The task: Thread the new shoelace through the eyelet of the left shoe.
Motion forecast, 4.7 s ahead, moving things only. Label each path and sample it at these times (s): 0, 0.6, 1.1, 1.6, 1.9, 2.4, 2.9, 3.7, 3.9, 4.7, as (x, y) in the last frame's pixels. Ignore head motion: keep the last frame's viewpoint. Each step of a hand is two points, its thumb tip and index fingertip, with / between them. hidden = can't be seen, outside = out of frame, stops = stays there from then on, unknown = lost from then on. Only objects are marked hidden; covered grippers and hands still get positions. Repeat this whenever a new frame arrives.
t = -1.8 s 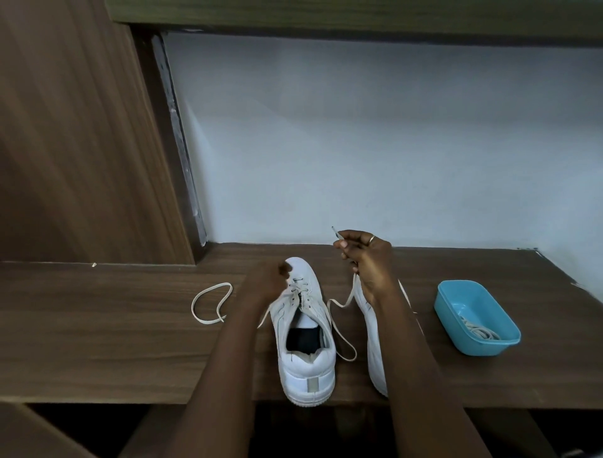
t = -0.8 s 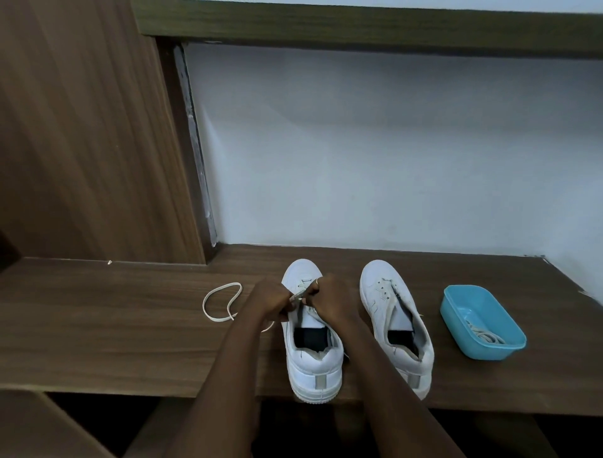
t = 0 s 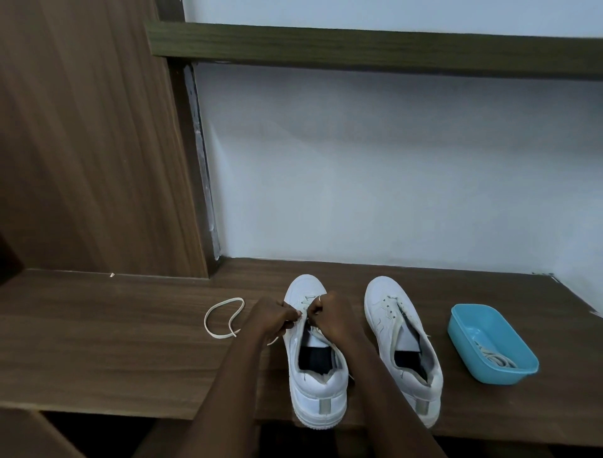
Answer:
left hand: (297, 318)/(295, 320) (229, 280)/(240, 284) (297, 325)/(299, 319) (226, 288)/(225, 296) (236, 297)/(233, 298) (302, 306)/(303, 306) (278, 304)/(271, 315) (295, 308)/(300, 295) (297, 312)/(300, 313) (295, 335)/(292, 329)
right hand: (315, 313)/(307, 315) (347, 307)/(331, 307) (346, 304)/(330, 304) (350, 305)/(339, 305) (350, 306)/(338, 304) (345, 308)/(336, 307) (349, 309)/(338, 311) (339, 309)/(330, 313) (326, 307)/(319, 305) (327, 317)/(322, 313)

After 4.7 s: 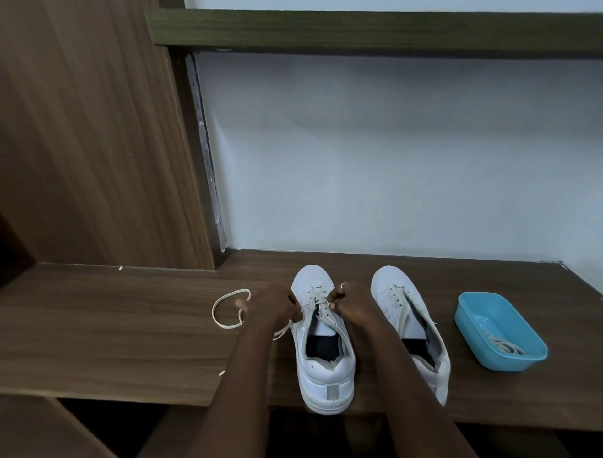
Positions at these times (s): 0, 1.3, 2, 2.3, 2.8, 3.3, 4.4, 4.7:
off-white shoelace: (317, 301) (298, 293) (310, 285) (316, 289) (318, 289) (313, 290) (314, 296) (315, 296)
left hand: (302, 324)/(298, 319) (301, 264)/(289, 275) (310, 270)/(311, 275) (278, 287)/(281, 293) (322, 262)/(325, 257) (289, 267)/(301, 273) (330, 259)/(335, 254) (329, 273)/(333, 278)
right hand: (333, 306)/(328, 303) (297, 288)/(297, 292) (323, 241)/(320, 239) (367, 238)/(366, 232) (340, 250)/(338, 245) (354, 241)/(353, 235) (331, 259)/(329, 258) (327, 264)/(324, 264)

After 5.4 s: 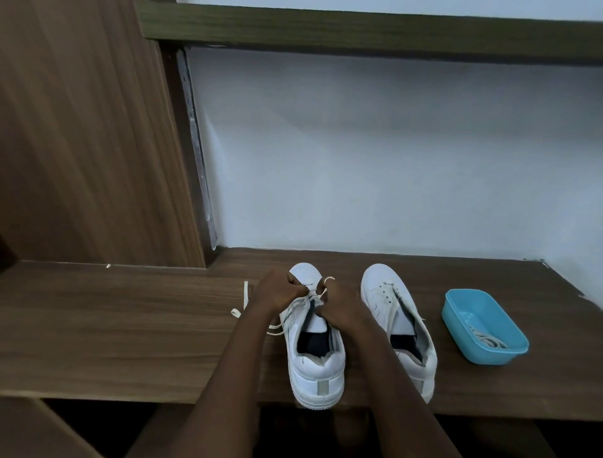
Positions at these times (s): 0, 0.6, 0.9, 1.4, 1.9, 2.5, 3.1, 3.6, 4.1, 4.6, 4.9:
white sneaker: (313, 336) (320, 337) (320, 337) (319, 337) (305, 333) (298, 330) stops
off-white shoelace: (311, 297) (324, 300) (324, 300) (325, 301) (313, 296) (310, 293) stops
left hand: (303, 290)/(300, 298) (314, 303)/(313, 308) (309, 305)/(306, 310) (318, 299)/(317, 308) (302, 296)/(306, 300) (299, 291)/(299, 294) (294, 291)/(297, 293) (295, 292)/(298, 293) (292, 289)/(295, 295) (295, 285)/(300, 288) (295, 285)/(298, 289)
right hand: (320, 306)/(318, 296) (334, 310)/(331, 299) (332, 312)/(328, 299) (329, 314)/(327, 299) (323, 309)/(322, 300) (344, 295)/(345, 282) (389, 274)/(391, 261) (315, 299)/(307, 299) (364, 301)/(364, 306) (315, 293)/(315, 299) (339, 291)/(332, 299)

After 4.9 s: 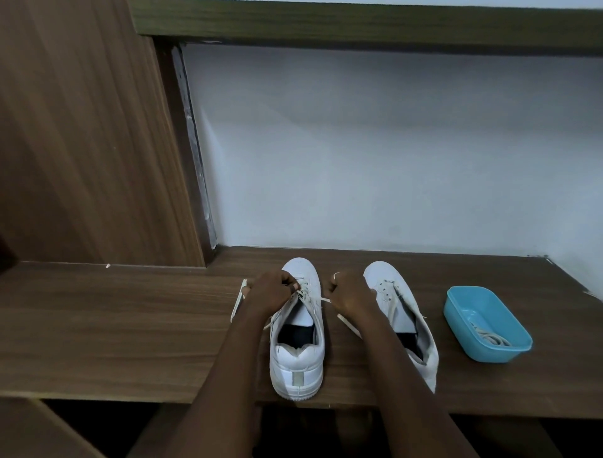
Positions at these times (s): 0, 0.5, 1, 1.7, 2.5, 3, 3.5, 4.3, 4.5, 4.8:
off-white shoelace: (307, 295) (305, 294) (306, 295) (305, 295) (298, 293) (299, 293) (298, 292) (291, 285) (294, 285) (297, 285)
left hand: (295, 283)/(298, 288) (281, 281)/(293, 285) (291, 279)/(298, 280) (295, 284)/(300, 285) (289, 296)/(283, 308) (267, 299)/(276, 303) (273, 298)/(275, 306) (278, 269)/(278, 286) (302, 277)/(302, 266) (301, 268)/(303, 269)
right hand: (339, 289)/(332, 298) (345, 291)/(341, 299) (338, 292)/(337, 297) (320, 292)/(312, 296) (314, 297)/(308, 295) (327, 296)/(320, 296) (329, 300)/(327, 298) (289, 265)/(287, 265) (298, 251)/(293, 248) (322, 243)/(320, 237)

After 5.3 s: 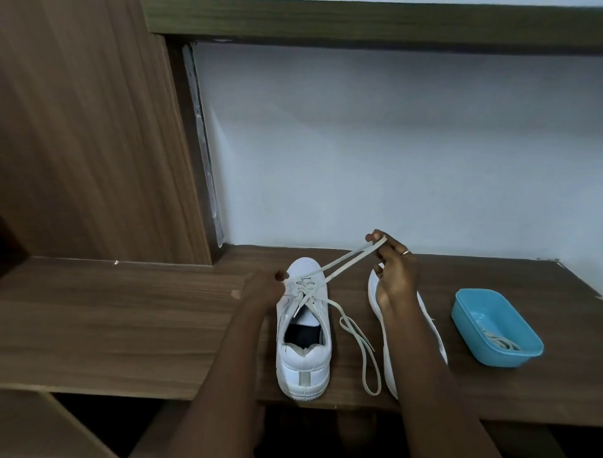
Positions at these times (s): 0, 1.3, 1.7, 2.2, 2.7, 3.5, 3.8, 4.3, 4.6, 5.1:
off-white shoelace: (309, 292) (306, 292) (305, 292) (306, 291) (307, 291) (317, 296) (317, 297) (320, 300) stops
left hand: (277, 284)/(285, 278) (257, 262)/(270, 260) (226, 263)/(235, 255) (314, 254)/(321, 257) (299, 271)/(296, 281) (308, 297)/(306, 307) (315, 295)/(310, 309) (308, 293)/(307, 297) (301, 289)/(302, 294) (305, 286)/(304, 292)
right hand: (372, 236)/(373, 232) (361, 233)/(362, 233) (370, 239)/(375, 233) (316, 256)/(325, 254) (298, 314)/(308, 291) (325, 308)/(324, 298) (325, 303)/(326, 302) (351, 297)/(352, 297) unknown

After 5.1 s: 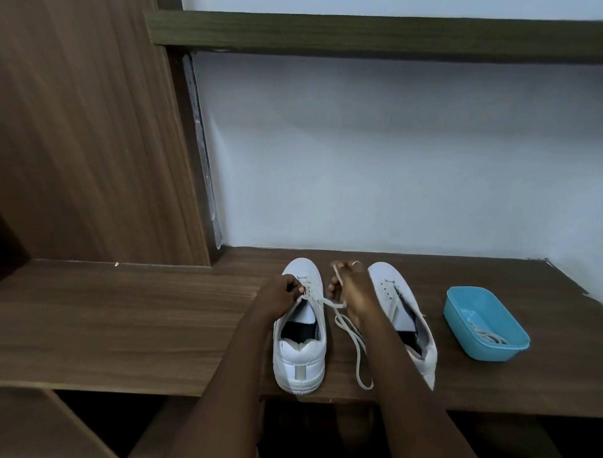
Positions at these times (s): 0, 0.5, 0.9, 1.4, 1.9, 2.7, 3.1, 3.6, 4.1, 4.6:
left hand: (301, 285)/(300, 291) (301, 283)/(301, 288) (300, 281)/(299, 287) (291, 287)/(295, 287) (285, 289)/(289, 292) (283, 291)/(292, 291) (291, 296)/(295, 292) (295, 304)/(303, 293) stops
right hand: (339, 266)/(332, 271) (322, 292)/(329, 298) (346, 301)/(351, 304) (372, 291)/(376, 286) (329, 308)/(335, 308) (326, 306)/(320, 303) (332, 307)/(330, 308) (324, 309)/(321, 307) (319, 299)/(331, 316) (319, 288)/(321, 293)

